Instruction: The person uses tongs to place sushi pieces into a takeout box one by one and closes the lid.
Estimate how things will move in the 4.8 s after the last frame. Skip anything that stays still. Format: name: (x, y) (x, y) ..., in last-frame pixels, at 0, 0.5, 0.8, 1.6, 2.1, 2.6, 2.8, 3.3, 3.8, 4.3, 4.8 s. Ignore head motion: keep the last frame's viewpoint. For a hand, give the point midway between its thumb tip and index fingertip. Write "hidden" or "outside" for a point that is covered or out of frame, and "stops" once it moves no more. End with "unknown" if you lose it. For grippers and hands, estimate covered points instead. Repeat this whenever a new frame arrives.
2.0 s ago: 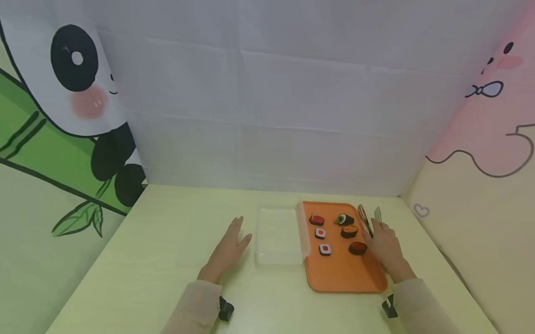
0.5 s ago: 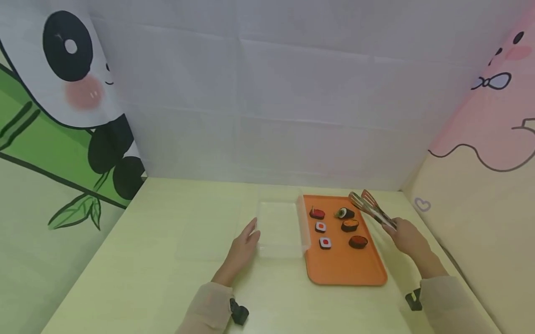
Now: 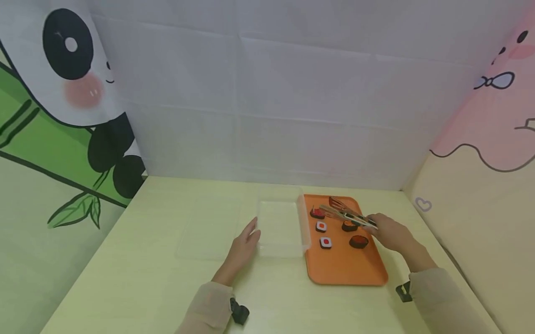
metal tongs: (354, 218) (340, 216) (339, 215) (322, 202) (323, 203) (349, 217) (350, 225) (348, 222) (334, 202) (323, 203) (348, 214)
red sushi with green garnish: (318, 213) (318, 213) (316, 211) (299, 193) (286, 217) (284, 223) stops
square maki roll with red center: (321, 226) (321, 226) (321, 226) (321, 226) (321, 226) (321, 226) (321, 226) (322, 216) (309, 192) (297, 194) (295, 208)
right hand: (356, 226) (342, 224) (341, 224) (324, 210) (325, 211) (352, 224) (353, 233) (352, 229) (338, 211) (325, 209) (351, 223)

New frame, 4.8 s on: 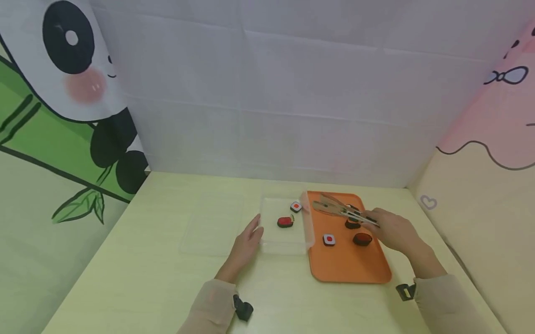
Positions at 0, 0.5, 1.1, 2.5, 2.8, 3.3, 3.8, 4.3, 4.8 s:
metal tongs: (350, 213) (362, 241) (358, 228) (359, 210) (381, 211) (380, 212) (368, 208) (331, 194) (299, 199)
square maki roll with red center: (329, 239) (329, 239) (327, 220) (291, 230) stops
cone-shaped sushi hand roll: (349, 210) (349, 210) (349, 210) (349, 210) (349, 210) (348, 209) (340, 202) (301, 189) (274, 201)
right hand: (353, 222) (364, 247) (363, 236) (363, 220) (384, 218) (383, 218) (370, 215) (338, 202) (302, 202)

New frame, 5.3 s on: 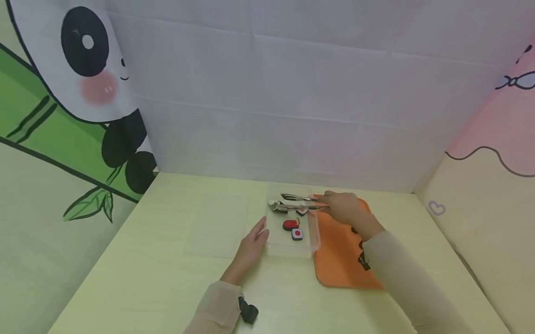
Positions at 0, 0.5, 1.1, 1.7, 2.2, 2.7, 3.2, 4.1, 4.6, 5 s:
metal tongs: (307, 202) (364, 206) (391, 226) (372, 214) (330, 205) (303, 210) (304, 208) (396, 234) (400, 244) (389, 234)
orange-topped gunkan sushi: (360, 227) (360, 227) (360, 225) (341, 211) (300, 205) (277, 214) stops
dark red gunkan sushi: (368, 244) (368, 244) (368, 244) (368, 244) (368, 244) (368, 244) (368, 244) (368, 244) (368, 242) (356, 230)
right hand: (311, 207) (368, 213) (395, 231) (379, 221) (339, 210) (306, 214) (311, 213) (401, 238) (406, 248) (394, 239)

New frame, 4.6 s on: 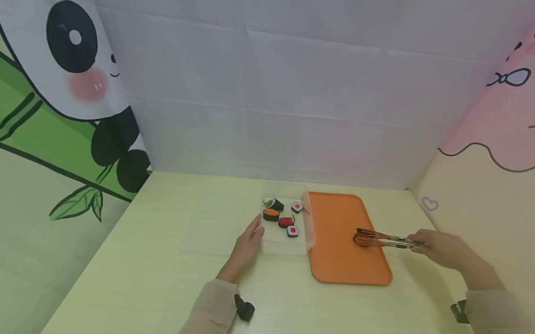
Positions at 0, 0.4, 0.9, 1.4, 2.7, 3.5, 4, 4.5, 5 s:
metal tongs: (395, 241) (383, 232) (352, 216) (309, 221) (368, 211) (389, 229) (385, 226) (389, 234) (389, 234)
dark red gunkan sushi: (362, 239) (350, 227) (319, 213) (281, 223) (270, 231) stops
left hand: (255, 219) (255, 220) (255, 219) (254, 220) (254, 220) (254, 220) (216, 214) (183, 222) (182, 224)
right hand: (400, 246) (388, 236) (359, 221) (318, 223) (362, 222) (381, 236) (367, 221) (231, 225) (228, 220)

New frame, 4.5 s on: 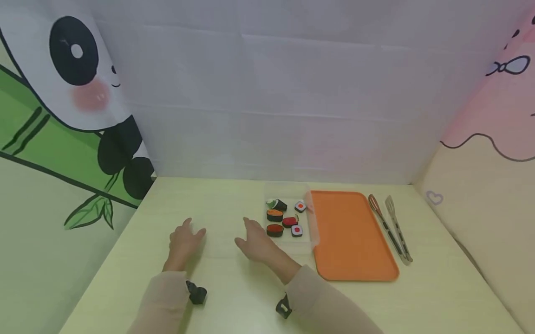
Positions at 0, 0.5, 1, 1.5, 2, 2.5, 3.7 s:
clear plastic lid: (217, 226) (221, 226) (257, 203) (294, 198) (289, 213) stops
left hand: (190, 224) (189, 227) (224, 202) (260, 190) (263, 198) (267, 206) (263, 211)
right hand: (236, 226) (234, 221) (275, 196) (312, 187) (299, 197) (298, 202) (300, 210)

